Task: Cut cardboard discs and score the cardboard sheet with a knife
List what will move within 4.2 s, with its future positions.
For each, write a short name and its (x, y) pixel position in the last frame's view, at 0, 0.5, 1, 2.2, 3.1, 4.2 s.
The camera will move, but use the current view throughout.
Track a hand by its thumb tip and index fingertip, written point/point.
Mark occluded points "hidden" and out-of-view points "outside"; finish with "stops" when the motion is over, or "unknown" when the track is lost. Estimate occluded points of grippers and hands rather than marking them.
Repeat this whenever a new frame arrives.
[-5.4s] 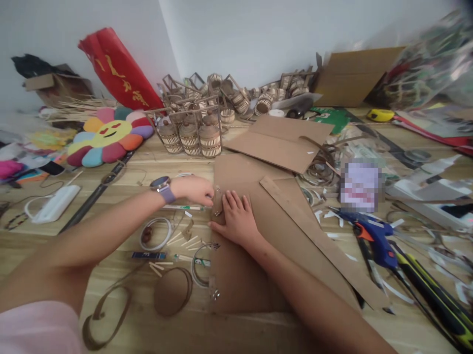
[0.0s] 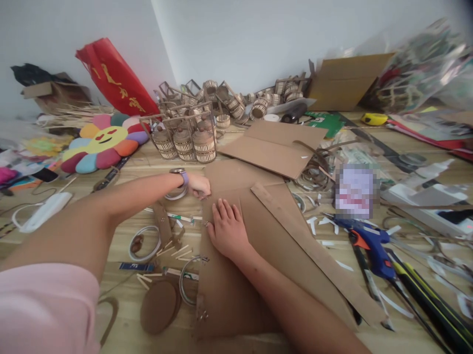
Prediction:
left hand: (211, 198)/(210, 196) (204, 177)/(202, 186) (212, 198)/(210, 191) (206, 196)/(205, 197) (202, 271)/(206, 276) (197, 309)/(187, 321)

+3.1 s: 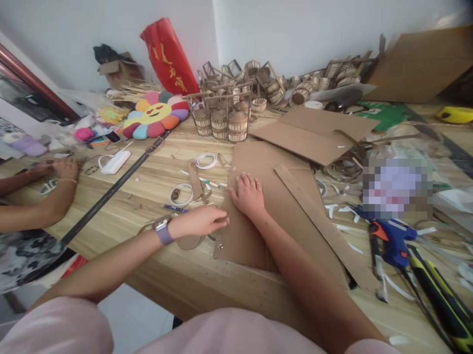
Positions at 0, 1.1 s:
left hand: (224, 221)/(226, 226) (215, 247)/(208, 250)

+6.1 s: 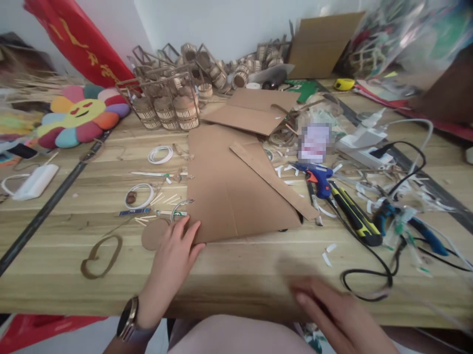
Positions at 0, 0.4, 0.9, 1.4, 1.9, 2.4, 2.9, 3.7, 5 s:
large cardboard sheet: (233, 185) (233, 185) (233, 185) (233, 185) (232, 183) (237, 173) (236, 154) (237, 140) (233, 175)
long cardboard strip: (271, 180) (271, 180) (271, 180) (271, 180) (269, 174) (268, 149) (255, 159) (262, 147) (241, 206)
left hand: (198, 239)/(199, 225) (191, 242)/(195, 240) (190, 234)/(195, 234) (183, 224)/(190, 229) (189, 230)/(194, 215) (183, 210)/(189, 197) (183, 178)/(203, 167) (185, 160)/(205, 153) (200, 226)/(213, 211)

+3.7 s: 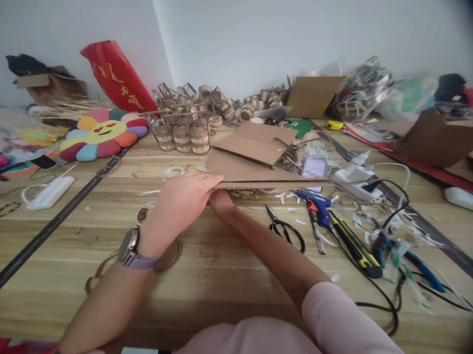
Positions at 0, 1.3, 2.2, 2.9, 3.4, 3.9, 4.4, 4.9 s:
large cardboard sheet: (248, 169) (241, 199) stops
long cardboard strip: (270, 178) (247, 229) (244, 238) (251, 236) (246, 233) (241, 232) stops
black and clear pen: (316, 233) hidden hidden (323, 215) (309, 255) (288, 248) stops
left hand: (206, 185)/(221, 180) (208, 247)/(220, 233) (215, 252)/(218, 241) (214, 255)/(222, 239) (190, 240)/(197, 228) (191, 238)/(196, 228) (198, 248)/(197, 250) (192, 247)/(194, 248)

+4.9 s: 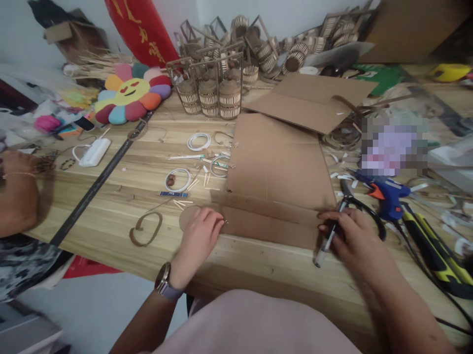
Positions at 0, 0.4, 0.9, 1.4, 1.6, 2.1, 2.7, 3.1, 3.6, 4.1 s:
long cardboard strip: (273, 209) (276, 228) (274, 228) (274, 228) (274, 227) (274, 227) (275, 229) (274, 229) (278, 229) (280, 229)
black and clear pen: (330, 234) (340, 249) (333, 249) (336, 251) (335, 250) (336, 252) (351, 260) (359, 263) (356, 265) (355, 266)
left hand: (218, 218)/(221, 219) (219, 218)/(223, 205) (220, 220)/(228, 212) stops
right hand: (324, 225)/(317, 220) (331, 232)/(331, 236) (331, 235)/(325, 239) (336, 238)/(327, 241) (335, 239)/(327, 242) (335, 239)/(327, 241) (351, 244)/(339, 247) (361, 249)/(346, 254) (357, 250)/(343, 251) (356, 248)/(338, 247)

